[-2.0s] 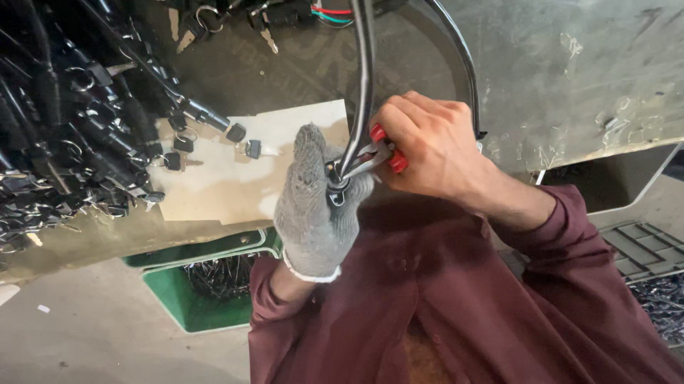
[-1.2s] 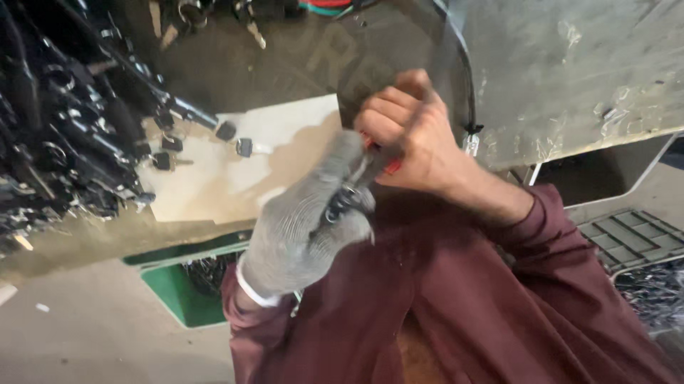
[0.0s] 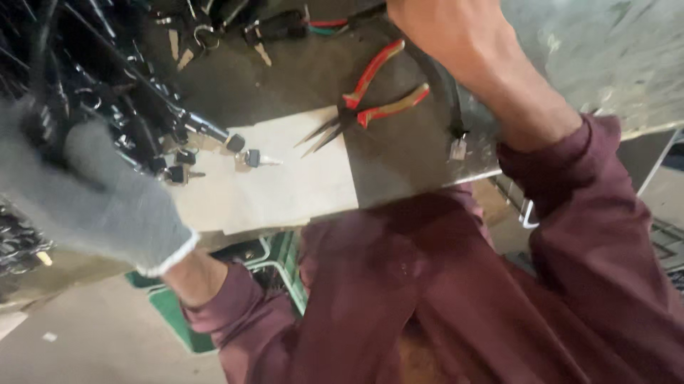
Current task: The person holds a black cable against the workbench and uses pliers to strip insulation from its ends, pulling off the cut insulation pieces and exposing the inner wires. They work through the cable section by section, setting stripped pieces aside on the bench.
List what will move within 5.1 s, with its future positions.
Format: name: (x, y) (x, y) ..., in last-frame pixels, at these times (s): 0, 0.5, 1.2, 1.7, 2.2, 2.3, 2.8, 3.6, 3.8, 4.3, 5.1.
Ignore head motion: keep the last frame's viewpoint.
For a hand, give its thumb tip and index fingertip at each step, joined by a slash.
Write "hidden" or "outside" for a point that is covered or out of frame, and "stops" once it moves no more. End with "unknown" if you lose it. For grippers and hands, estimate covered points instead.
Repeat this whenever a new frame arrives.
black ignition switch cable: hidden hidden (258, 299) (232, 178) (441, 190) (439, 162) (258, 138) (214, 133) (232, 101) (233, 111) (249, 120)
left hand: (89, 141)/(41, 141) (229, 137)/(130, 115) (331, 206)/(344, 203) (261, 201)/(294, 190) (404, 214)/(402, 193) (377, 198)/(385, 182) (343, 147)/(325, 127) (369, 150)/(343, 129) (362, 142)/(335, 107) (334, 144)/(316, 123) (376, 168)/(361, 121)
right hand: outside/(423, 0) (396, 23)/(384, 34) (296, 278)/(288, 258) (344, 191)/(361, 149) outside/(572, 147) (638, 25)/(558, 56) (366, 162)/(367, 123) (376, 146)/(359, 112) (368, 142)/(356, 102) (360, 157)/(350, 122) (372, 165)/(352, 157)

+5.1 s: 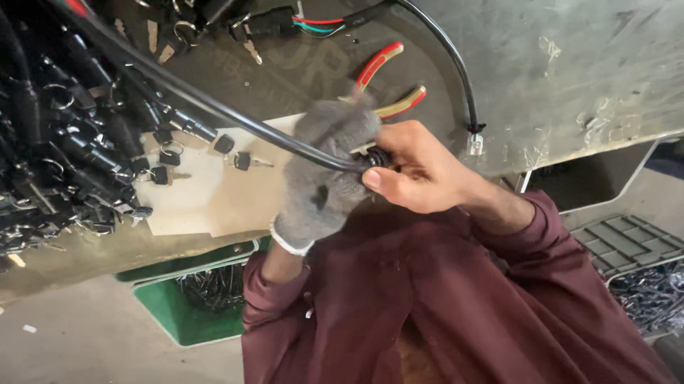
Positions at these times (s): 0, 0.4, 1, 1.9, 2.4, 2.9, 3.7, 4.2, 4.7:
red and yellow needle-nose pliers: (370, 98) (370, 98) (358, 110) (372, 152) (371, 144) (380, 149) (385, 158) (371, 103) (371, 103)
black ignition switch cable: (240, 119) (273, 191) (224, 88) (405, 107) (343, 86) (363, 76) (437, 105) hidden hidden
left hand: (372, 173)/(358, 123) (363, 212)/(372, 169) (284, 152)/(294, 121) (308, 192)/(309, 117) (360, 186)/(302, 140) (335, 165)/(307, 143) (363, 215)/(350, 149) (115, 152)/outside (315, 137)/(241, 75)
right hand: (369, 170)/(348, 159) (387, 216)/(362, 213) (356, 148)/(354, 74) (337, 147)/(377, 130) (362, 154)/(368, 128) (368, 151)/(380, 130) (367, 170)/(370, 139) (349, 59)/(337, 12) unknown

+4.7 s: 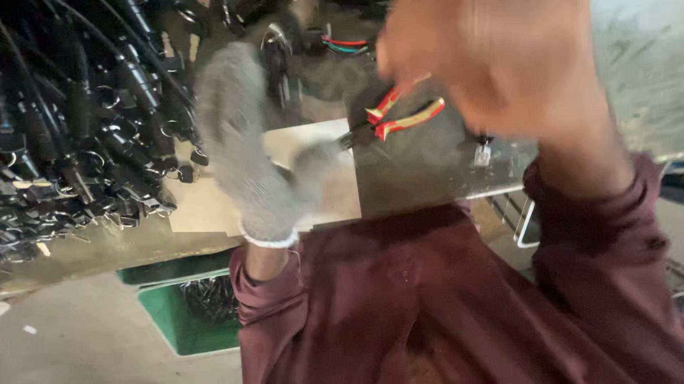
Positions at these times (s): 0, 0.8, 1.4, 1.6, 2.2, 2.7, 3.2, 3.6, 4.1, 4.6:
black ignition switch cable: hidden (345, 262) (428, 214) (492, 219) (289, 163) (261, 192) (253, 154) (273, 188) (279, 240) (257, 100)
left hand: (336, 142)/(278, 84) (276, 140)/(311, 131) (437, 228)/(429, 203) (454, 242)/(456, 237) (336, 157)/(322, 134) (369, 181)/(347, 156) (360, 169)/(355, 141) (380, 186)/(383, 143) (370, 217)/(372, 192) (325, 160)/(332, 132)

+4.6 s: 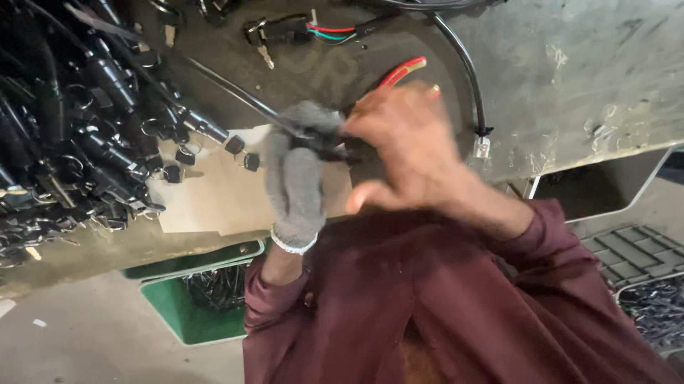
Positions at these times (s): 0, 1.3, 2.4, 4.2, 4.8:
red and yellow needle-nose pliers: (383, 92) (369, 150) (387, 174) (366, 102) (366, 102)
black ignition switch cable: (240, 94) (263, 93) (401, 123) hidden hidden
left hand: (315, 156)/(322, 125) (355, 183)/(292, 140) (373, 228)/(343, 162) (363, 159)/(335, 122) (366, 204)/(369, 178)
right hand: (351, 192)/(365, 109) (366, 161)/(366, 130) (362, 168)/(367, 149) outside (391, 170)/(386, 140)

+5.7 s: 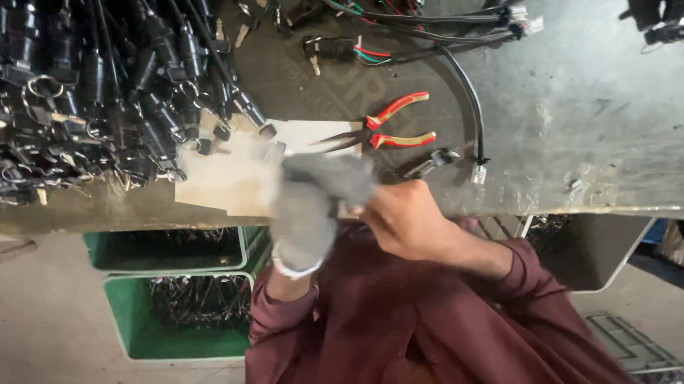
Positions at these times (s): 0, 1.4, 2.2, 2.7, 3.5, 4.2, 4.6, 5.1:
red and yellow needle-nose pliers: (381, 130) (381, 130) (381, 130) (381, 130) (381, 130) (395, 143) (395, 143) (399, 160)
black ignition switch cable: (353, 196) (309, 150) (296, 75) (276, 100) (306, 79) (425, 99) (399, 94) (409, 105)
left hand: (310, 197)/(343, 187) (362, 153)/(361, 133) (385, 173)/(371, 135) (393, 181)/(396, 144) (319, 155)/(336, 134) (346, 167)/(353, 130) (336, 156)/(344, 121) (370, 186)/(352, 130)
right hand: (356, 211)/(354, 192) (401, 161)/(382, 139) (392, 159)/(380, 160) (384, 177)/(388, 176) (368, 176)/(390, 111) (395, 139)/(386, 122) (389, 140)/(386, 117) (367, 165)/(394, 141)

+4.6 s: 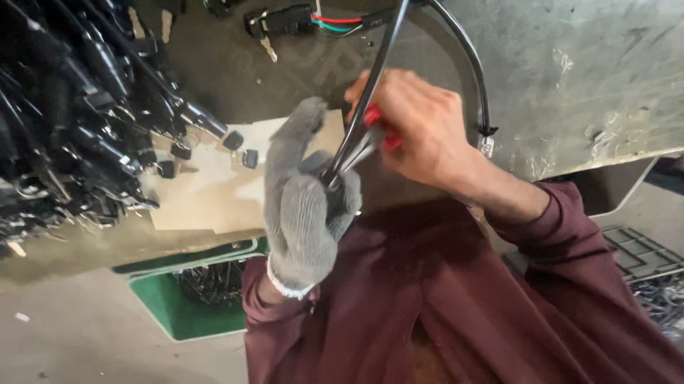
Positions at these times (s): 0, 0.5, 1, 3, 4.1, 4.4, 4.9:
red and yellow needle-nose pliers: (382, 130) (389, 147) (390, 149) (393, 97) stops
black ignition switch cable: (376, 75) (392, 85) (377, 87) hidden hidden hidden hidden
black ignition switch cable: hidden hidden hidden hidden (358, 268) (328, 187) (507, 236)
left hand: (309, 179)/(315, 113) (358, 196)/(327, 124) (367, 181)/(307, 141) (315, 132)/(279, 86) (346, 137)/(353, 117) (319, 197)/(326, 168) (471, 272)/(451, 210)
right hand: (374, 123)/(365, 100) (354, 154)/(380, 123) (371, 153)/(400, 132) (487, 8)/(492, 16) (375, 282)/(378, 248) (342, 200)/(348, 171) outside/(628, 334)

